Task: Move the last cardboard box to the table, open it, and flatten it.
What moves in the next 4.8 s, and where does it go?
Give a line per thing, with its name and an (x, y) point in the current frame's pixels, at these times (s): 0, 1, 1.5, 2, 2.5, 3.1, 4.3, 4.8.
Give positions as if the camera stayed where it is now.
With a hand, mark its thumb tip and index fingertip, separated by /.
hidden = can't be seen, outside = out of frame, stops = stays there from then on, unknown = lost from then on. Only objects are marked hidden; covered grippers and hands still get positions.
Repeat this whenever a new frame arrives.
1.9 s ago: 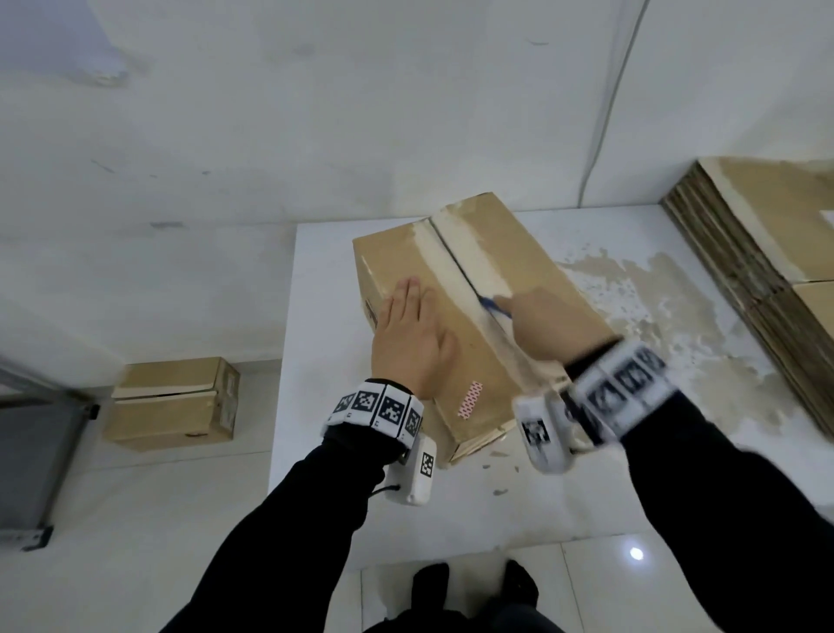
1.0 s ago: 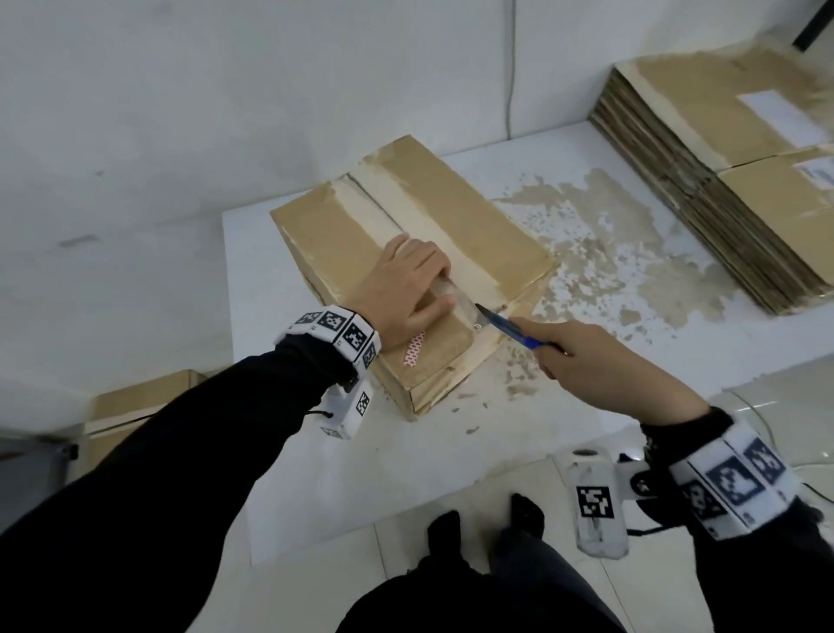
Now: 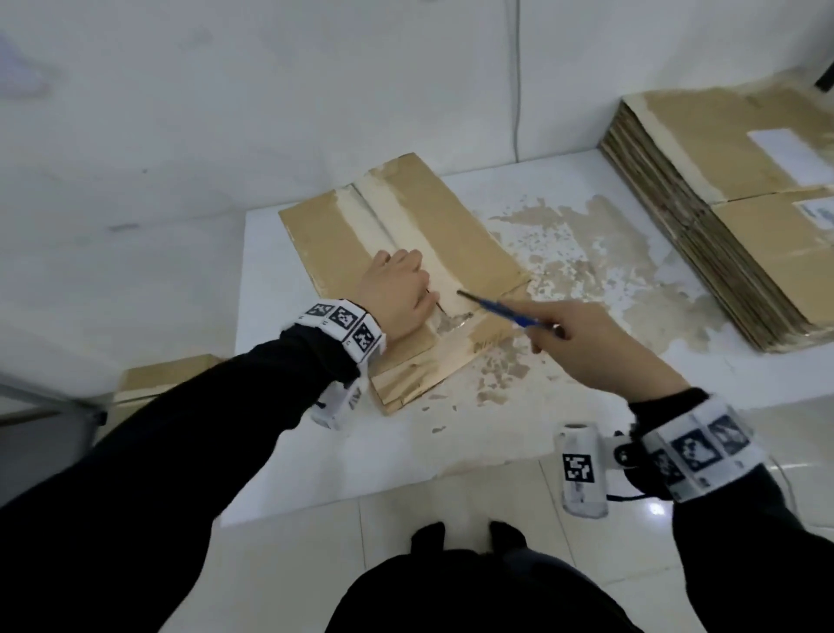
cardboard box with red patterned sticker: (407, 271) (424, 268) (421, 268) (419, 270) (423, 283) (396, 308) (401, 300) (401, 297)
blue utility knife: (511, 315) (499, 317) (488, 315) (490, 312) (608, 226) (534, 286) (558, 299) (596, 250)
left hand: (436, 285)/(421, 288) (447, 268)/(438, 280) (448, 268)/(440, 276) (452, 258)/(442, 276) (342, 275)/(344, 263) (473, 295)/(448, 287) (441, 251)/(417, 277) (449, 253)/(429, 263)
right hand: (529, 320)/(493, 295) (537, 334)/(489, 304) (508, 315)/(475, 302) (518, 311)/(490, 309) (614, 240)/(599, 251) (545, 287)/(521, 281) (559, 304)/(536, 295) (603, 265)/(583, 241)

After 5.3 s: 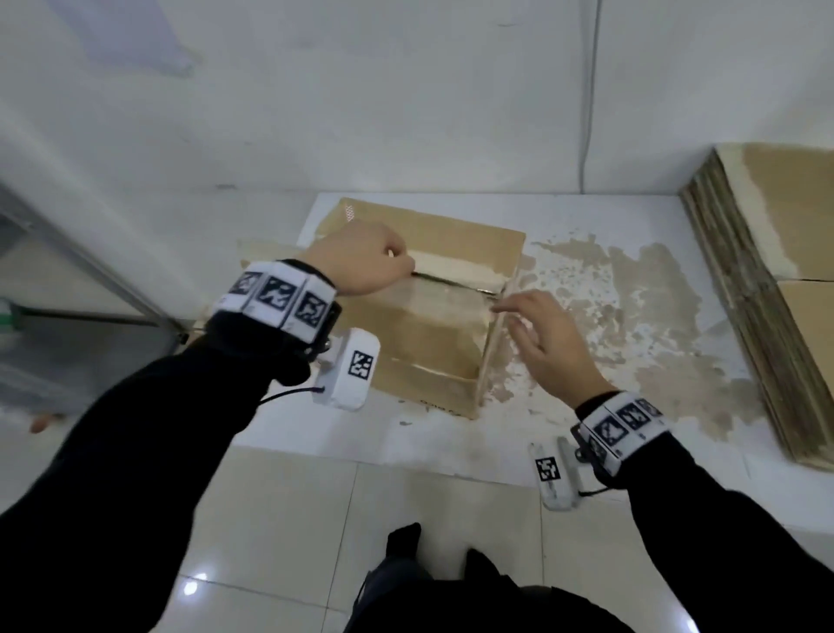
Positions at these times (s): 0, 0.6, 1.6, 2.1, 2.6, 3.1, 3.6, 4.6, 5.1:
cardboard box with red patterned sticker: (404, 303) (392, 306) (388, 290) (382, 230) (356, 257) (340, 229) (339, 272) (391, 286) (400, 305)
blue utility knife: (595, 339) (594, 387) stops
left hand: (408, 259)/(398, 275) (386, 384)/(367, 360) (280, 300)/(282, 276) (445, 225)/(436, 145) (330, 276)/(349, 214) (386, 225)/(388, 210) (394, 317)/(357, 261) (429, 289)/(418, 253) (389, 346)/(393, 313)
right hand: (510, 315)/(494, 309) (473, 227)/(491, 225) (501, 320)/(499, 323) (362, 347)/(424, 327) (519, 247)/(496, 229) (386, 223)/(416, 185) (454, 308)/(451, 294) (463, 347)/(464, 330) (388, 356)/(403, 332)

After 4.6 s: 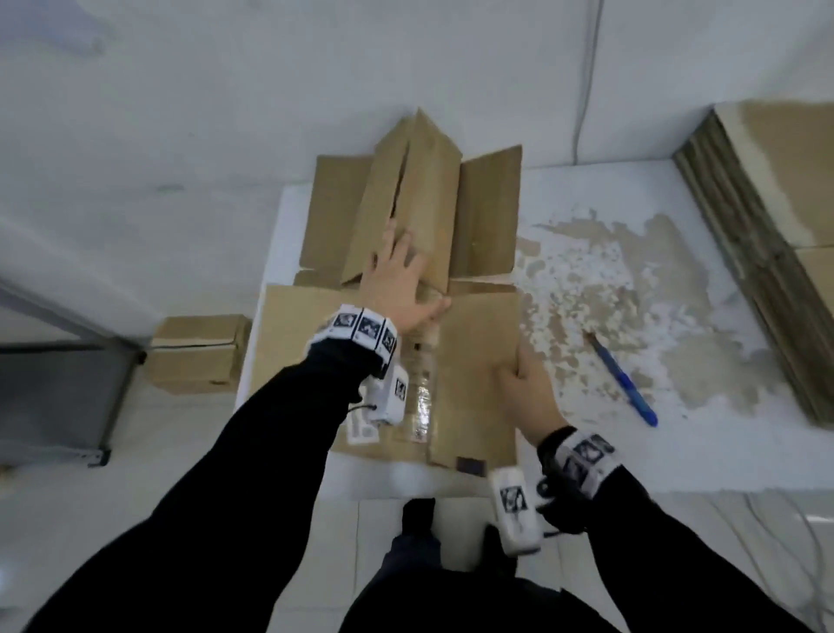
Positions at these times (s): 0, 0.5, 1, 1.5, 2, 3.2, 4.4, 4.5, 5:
cardboard box with red patterned sticker: (404, 300) (393, 306) (393, 302) (402, 299) (409, 315) outside hidden hidden hidden
left hand: (449, 300)/(426, 257) (402, 360)/(400, 323) (383, 270)/(388, 245) (393, 272)/(384, 241) (314, 287)/(303, 281) (799, 211)/(752, 190) outside outside outside
right hand: (494, 360)/(491, 340) (407, 375)/(416, 343) (419, 269)/(425, 245) (430, 270)/(444, 244) (530, 302)/(547, 304) outside (500, 592)/(486, 585) (436, 598)/(430, 595) (260, 553)/(252, 566)

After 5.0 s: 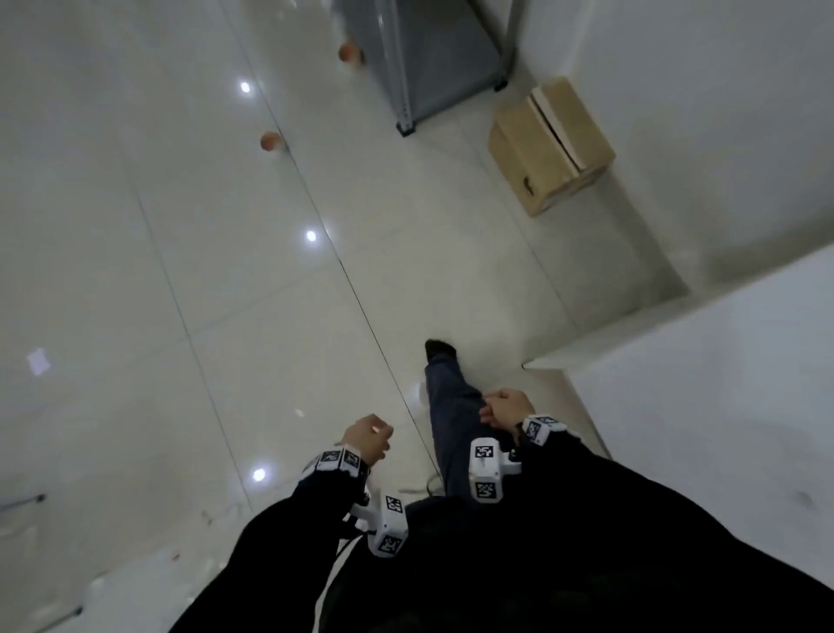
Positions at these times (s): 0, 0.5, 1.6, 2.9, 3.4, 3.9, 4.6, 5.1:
brown cardboard box: (550, 145) (550, 145) (546, 142) outside outside outside outside outside
left hand: (387, 430)/(387, 438) (333, 182)/(332, 190) (511, 125)/(507, 120) outside outside outside outside outside
right hand: (489, 397)/(483, 404) (448, 170)/(443, 173) (550, 174)/(552, 190) outside outside outside outside outside

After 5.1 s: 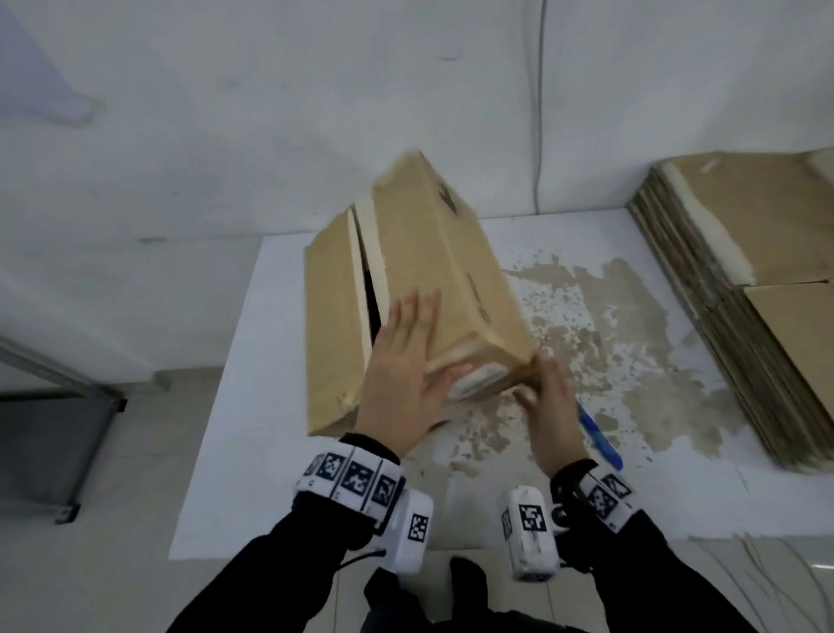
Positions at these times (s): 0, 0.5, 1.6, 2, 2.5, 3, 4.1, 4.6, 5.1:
brown cardboard box: (410, 298) (390, 309) (328, 334) (312, 329) (324, 327) (336, 332) (348, 333) (358, 335) (393, 344)
blue utility knife: (599, 439) (599, 439) (326, 253) (307, 244) (342, 310) (400, 410) (428, 428) (399, 399) (486, 417)
left hand: (471, 361)/(433, 290) (336, 305)/(303, 283) (306, 341)/(298, 302) (312, 343)/(304, 299) (304, 339)/(303, 297) (337, 365)/(360, 336) (368, 336)/(373, 323) (376, 323)/(367, 324) (380, 329)/(382, 322)
right hand: (534, 347)/(519, 354) (374, 389)/(364, 338) (338, 260)/(340, 254) (316, 238)/(324, 240) (351, 312)/(353, 314) (400, 421)/(393, 403) (422, 432)/(407, 411) (449, 462)/(417, 419) (515, 423)/(492, 430)

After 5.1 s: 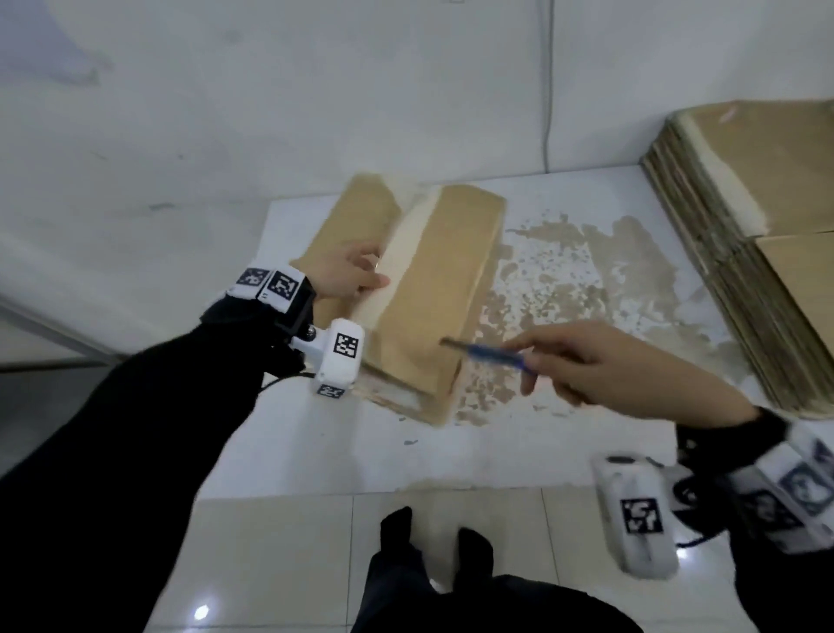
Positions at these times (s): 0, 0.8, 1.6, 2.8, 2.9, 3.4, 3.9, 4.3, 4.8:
brown cardboard box: (401, 294) (378, 293) (373, 291) (350, 351) (355, 352) (364, 295) (339, 315) (358, 310) (357, 238)
blue utility knife: (493, 354) (501, 286) (513, 302) (573, 365) stops
left hand: (388, 279)/(390, 272) (453, 303)/(414, 278) (427, 260)/(425, 279) (318, 420)/(334, 370) (323, 428)/(329, 360) (346, 409)/(347, 368) (328, 394)/(306, 345) (241, 375)/(237, 320) (379, 235)/(361, 137)
right hand: (520, 356)/(498, 364) (524, 283)/(509, 283) (530, 310)/(513, 297) (437, 280)/(430, 280) (423, 311)/(419, 313) (423, 188)/(456, 164) (361, 274)/(399, 281) (455, 323)/(490, 314) (412, 362)/(470, 333)

